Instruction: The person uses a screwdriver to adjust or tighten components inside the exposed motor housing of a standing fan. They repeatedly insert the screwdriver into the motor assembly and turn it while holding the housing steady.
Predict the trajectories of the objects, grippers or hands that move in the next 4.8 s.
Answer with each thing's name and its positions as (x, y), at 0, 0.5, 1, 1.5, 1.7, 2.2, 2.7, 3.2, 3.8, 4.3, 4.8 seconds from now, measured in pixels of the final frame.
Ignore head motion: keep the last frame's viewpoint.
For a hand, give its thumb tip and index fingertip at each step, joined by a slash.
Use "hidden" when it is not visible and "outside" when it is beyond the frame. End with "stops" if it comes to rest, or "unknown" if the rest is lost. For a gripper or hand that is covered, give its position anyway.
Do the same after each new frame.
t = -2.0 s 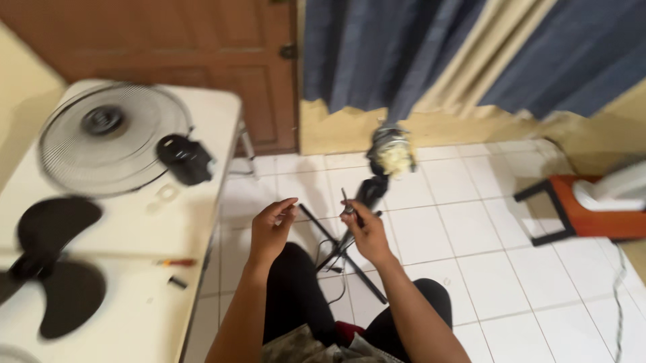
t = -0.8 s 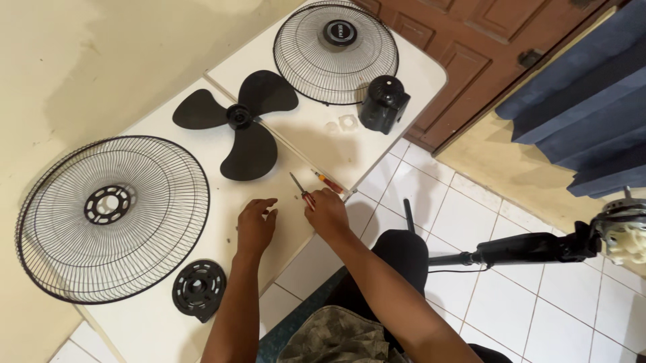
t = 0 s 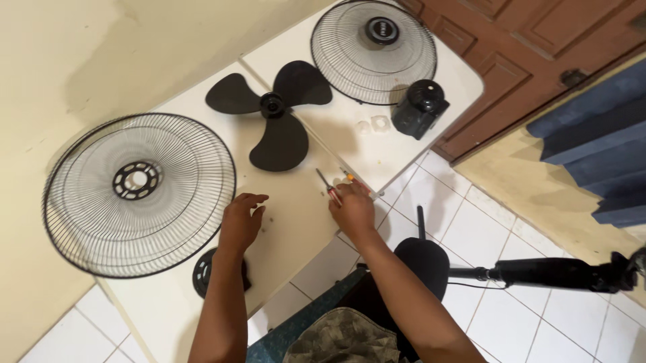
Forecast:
red and white handled screwdriver: (331, 191) (331, 185) (334, 185) (333, 187) (338, 191) (334, 190) (334, 191) (334, 190) (369, 187) (463, 221) (559, 306)
small metal screw: hidden hidden hidden hidden hidden hidden (336, 193) (346, 189) (358, 185) (434, 184) (547, 252)
left hand: (262, 209)/(266, 197) (267, 211)/(270, 200) (288, 210)/(290, 200) (295, 202)/(295, 194) (288, 195)/(289, 188) (322, 199)/(330, 196) (324, 198)/(329, 192) (316, 191)/(319, 182) (347, 182)/(350, 174) (425, 178)/(433, 173) (543, 241)/(551, 238)
right hand: (332, 198)/(338, 186) (326, 200)/(328, 186) (325, 194)/(327, 191) (328, 190)/(329, 188) (336, 190)/(337, 188) (335, 208)/(333, 201) (341, 199)/(343, 193) (334, 195)/(342, 200) (369, 205)/(375, 200) (462, 239)/(468, 231) (554, 322)/(563, 320)

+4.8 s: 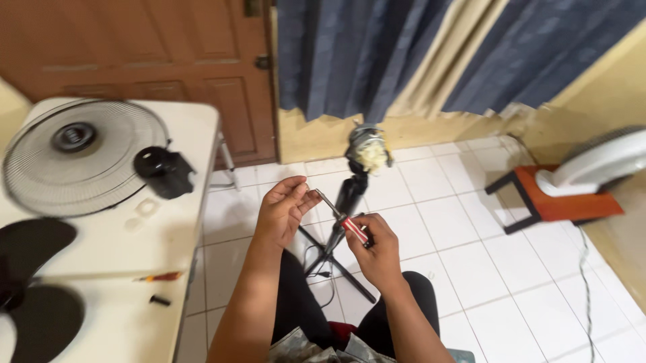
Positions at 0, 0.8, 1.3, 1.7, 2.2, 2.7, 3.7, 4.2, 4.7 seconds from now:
red and white handled screwdriver: (342, 219) (403, 224) (409, 229) (402, 230) (397, 220) (404, 221) (405, 220) (398, 218) (393, 205)
small metal screw: (312, 191) (372, 196) (377, 202) (382, 197) (386, 188) (396, 184) (396, 184) (387, 183) (386, 173)
left hand: (300, 188)/(303, 181) (366, 190)/(369, 185) (375, 197)/(376, 192) (379, 193)/(382, 195) (381, 188)/(385, 187) (386, 191)/(385, 187) (391, 176)/(398, 154) (388, 169)/(394, 157) (393, 164)/(389, 154)
right hand: (348, 231)/(351, 224) (407, 238)/(413, 228) (410, 242)/(417, 231) (404, 243)/(412, 233) (398, 236)/(402, 221) (404, 236)/(409, 221) (404, 235)/(409, 221) (399, 234)/(404, 218) (393, 222)/(398, 207)

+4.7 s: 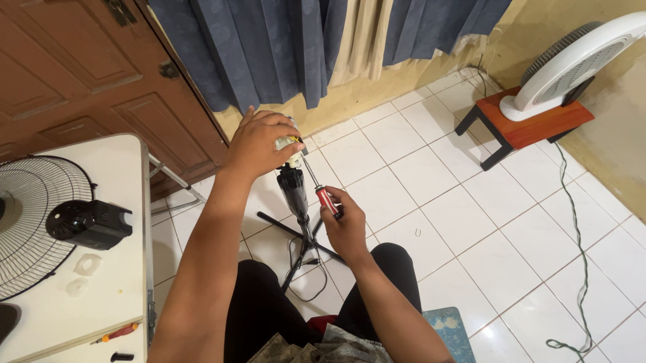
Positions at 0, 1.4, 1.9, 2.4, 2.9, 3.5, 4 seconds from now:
red and white handled screwdriver: (320, 190) (315, 180) (317, 180) (313, 176) (319, 176) (317, 171) (312, 173)
left hand: (302, 148)/(297, 138) (293, 155)/(301, 130) (291, 150)/(300, 136) (288, 147)/(296, 128) (293, 165)/(283, 120) (293, 156)/(282, 118) (288, 156)/(279, 117)
right hand: (324, 207)/(327, 189) (319, 208)/(324, 183) (320, 199)/(328, 189) (320, 206)/(323, 192) (322, 199)/(331, 186) (318, 189)/(338, 184) (315, 194)/(335, 194)

